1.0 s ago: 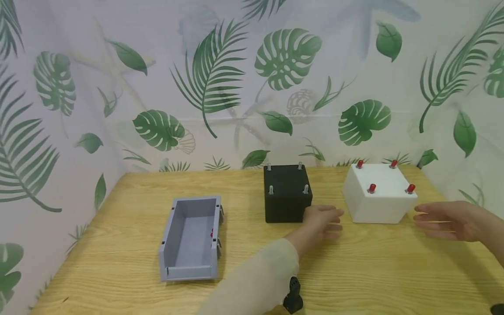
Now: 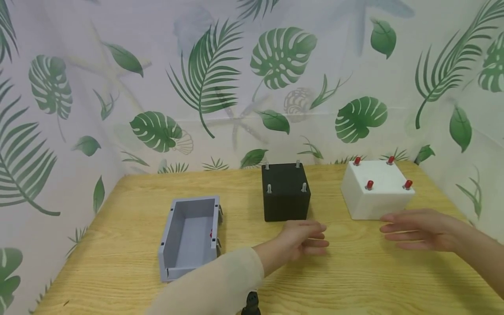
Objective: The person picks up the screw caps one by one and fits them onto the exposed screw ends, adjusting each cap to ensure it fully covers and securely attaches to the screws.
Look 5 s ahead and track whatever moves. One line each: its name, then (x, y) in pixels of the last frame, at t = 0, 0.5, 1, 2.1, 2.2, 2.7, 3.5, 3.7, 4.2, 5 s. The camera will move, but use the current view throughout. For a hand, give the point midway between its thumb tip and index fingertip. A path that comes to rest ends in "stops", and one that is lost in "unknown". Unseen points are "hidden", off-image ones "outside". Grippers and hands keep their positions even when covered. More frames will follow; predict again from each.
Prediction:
left hand: (325, 220) (312, 223) (294, 222) (258, 183) (257, 181) (262, 170) (275, 176) (276, 176) (273, 177) (273, 181)
right hand: (381, 214) (359, 212) (339, 209) (318, 181) (317, 179) (310, 170) (302, 174) (302, 174) (300, 175) (301, 178)

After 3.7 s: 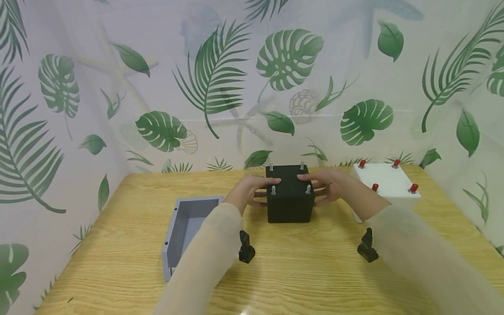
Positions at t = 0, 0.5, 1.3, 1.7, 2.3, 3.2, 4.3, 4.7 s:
black box with four screws: (290, 192) (290, 193) (290, 197) (291, 200) (292, 205) (293, 219) (296, 238) (297, 247)
left hand: (280, 178) (277, 178) (277, 182) (277, 185) (278, 189) (279, 200) (278, 217) (279, 227)
right hand: (306, 176) (304, 177) (305, 180) (305, 182) (308, 185) (309, 198) (312, 214) (314, 222)

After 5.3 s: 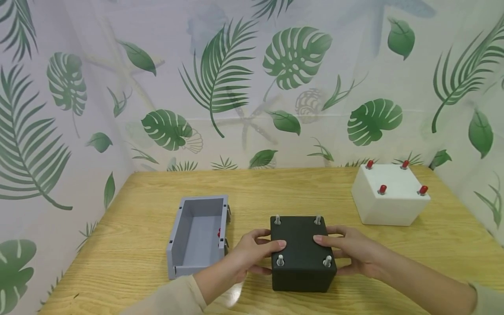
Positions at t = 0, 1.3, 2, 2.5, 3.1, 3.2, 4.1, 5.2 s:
left hand: (282, 230) (240, 209) (225, 203) (225, 207) (229, 222) stops
right hand: (322, 227) (329, 247) (322, 256) (316, 257) stops

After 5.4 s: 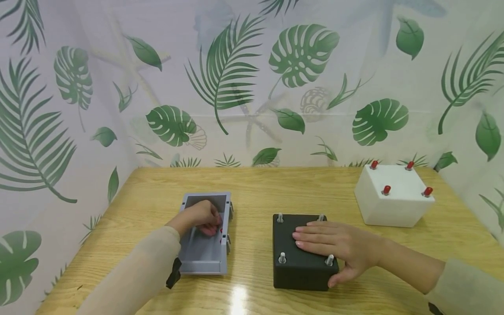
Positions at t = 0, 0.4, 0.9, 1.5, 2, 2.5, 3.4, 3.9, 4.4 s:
red screw cap: hidden hidden (216, 220) (223, 202) (230, 199) (245, 197) (275, 186) (300, 190) (320, 204)
left hand: (230, 218) (228, 218) (228, 214) (234, 196) (241, 193) (256, 192) (282, 182) (305, 186) (325, 199)

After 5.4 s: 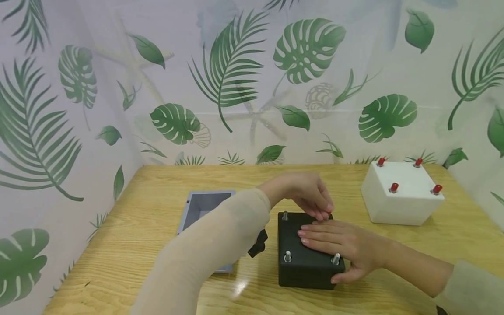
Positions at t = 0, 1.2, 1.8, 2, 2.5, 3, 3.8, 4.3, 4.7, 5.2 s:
left hand: (332, 207) (330, 205) (329, 207) (329, 208) (329, 207) (324, 199) (299, 192) (282, 191) (271, 194) (257, 200)

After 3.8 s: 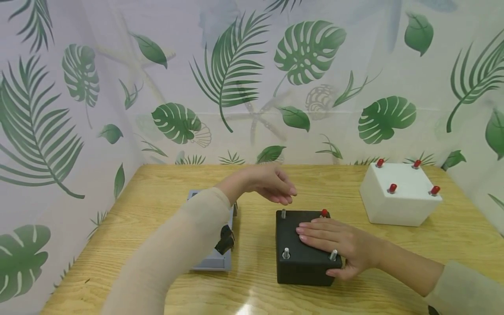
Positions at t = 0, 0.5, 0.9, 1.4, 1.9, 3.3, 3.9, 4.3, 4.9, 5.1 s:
left hand: (298, 191) (282, 191) (271, 194) (256, 199) (247, 204) (235, 215) (238, 215) (235, 223) stops

